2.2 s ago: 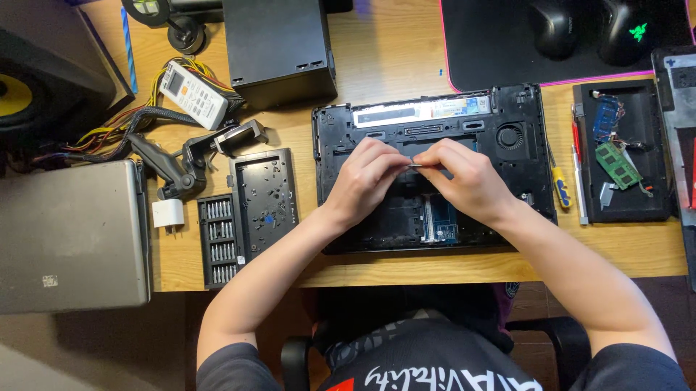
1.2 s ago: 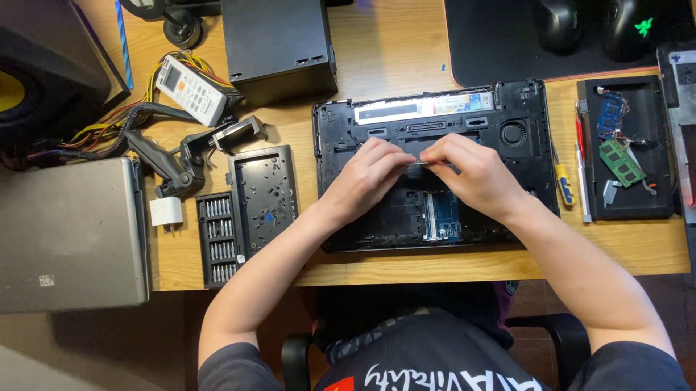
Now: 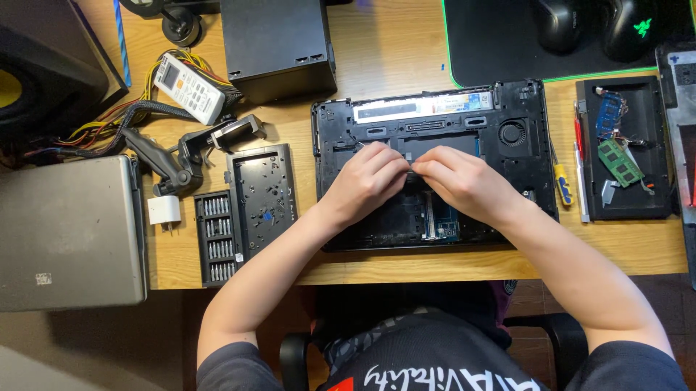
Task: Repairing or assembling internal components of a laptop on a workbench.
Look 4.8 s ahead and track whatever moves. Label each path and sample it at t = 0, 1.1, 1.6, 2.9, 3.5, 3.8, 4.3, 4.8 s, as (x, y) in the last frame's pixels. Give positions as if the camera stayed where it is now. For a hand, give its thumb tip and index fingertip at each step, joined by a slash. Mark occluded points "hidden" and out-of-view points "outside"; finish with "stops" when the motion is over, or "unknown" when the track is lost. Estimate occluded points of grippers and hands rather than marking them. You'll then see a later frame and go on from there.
thin white antenna wire: (410, 166) (414, 171) (381, 165) (357, 167) stops
left hand: (403, 178)/(406, 166) (405, 176)/(408, 163) (350, 172)/(350, 161) (345, 160)/(343, 149) (339, 172)/(346, 153) (341, 167)/(338, 152) stops
right hand: (425, 178)/(420, 168) (423, 177)/(421, 164) (406, 177)/(412, 171) (367, 178)/(368, 169) (366, 174)/(369, 168) (367, 173)/(369, 167) (364, 177)/(362, 166) (366, 173)/(364, 163)

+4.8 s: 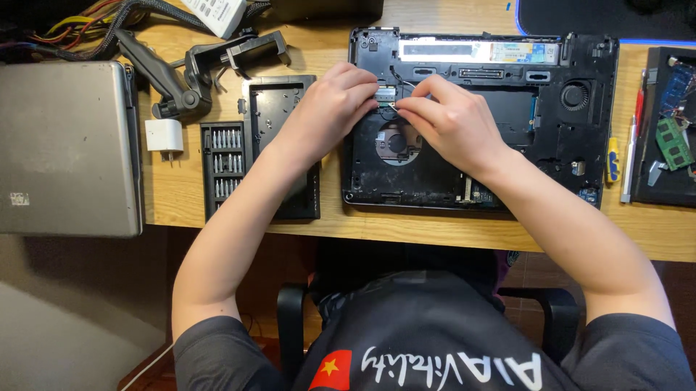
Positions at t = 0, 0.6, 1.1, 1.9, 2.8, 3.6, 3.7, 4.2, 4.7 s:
thin white antenna wire: (396, 108) (399, 109) (402, 110) (403, 111) (404, 106) (405, 109) (408, 109) stops
left hand: (374, 105)/(376, 90) (375, 105)/(376, 91) (375, 102)/(376, 90) (368, 121)/(382, 92) (367, 130)/(384, 97) (364, 132)/(384, 105) (362, 130)/(383, 104) (369, 128)/(390, 98) (370, 127)/(389, 102)
right hand: (402, 117)/(402, 105) (401, 102)/(401, 86) (402, 99)/(404, 82) (417, 119)/(416, 104) (421, 119)/(416, 104) (421, 117)/(416, 104) (424, 117)/(419, 105) (424, 117)/(414, 106) (434, 109)/(418, 103)

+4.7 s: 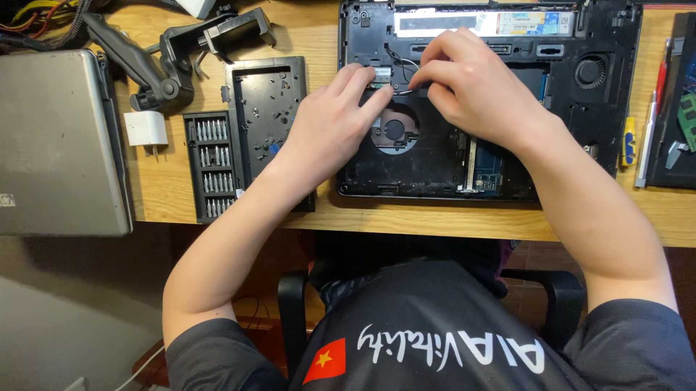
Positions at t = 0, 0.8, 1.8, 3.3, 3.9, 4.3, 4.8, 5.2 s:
thin white antenna wire: (409, 90) (420, 78) stops
silver precision screwdriver: (645, 144) (645, 144) (645, 144) (645, 144) (645, 144) (645, 144) (645, 144) (667, 144)
left hand: (365, 112)/(384, 85) (366, 114)/(386, 82) (375, 92)/(383, 56) (358, 103)/(382, 69) (422, 171)/(455, 140) (448, 180)/(474, 157) (453, 184)/(479, 163) (455, 189)/(483, 169)
right hand: (433, 90)/(415, 84) (469, 65)/(439, 57) (437, 92)/(412, 68) outside/(672, 120) (661, 196)/(649, 186) (613, 152)/(626, 143) (620, 151)/(635, 144) (644, 148)/(659, 151)

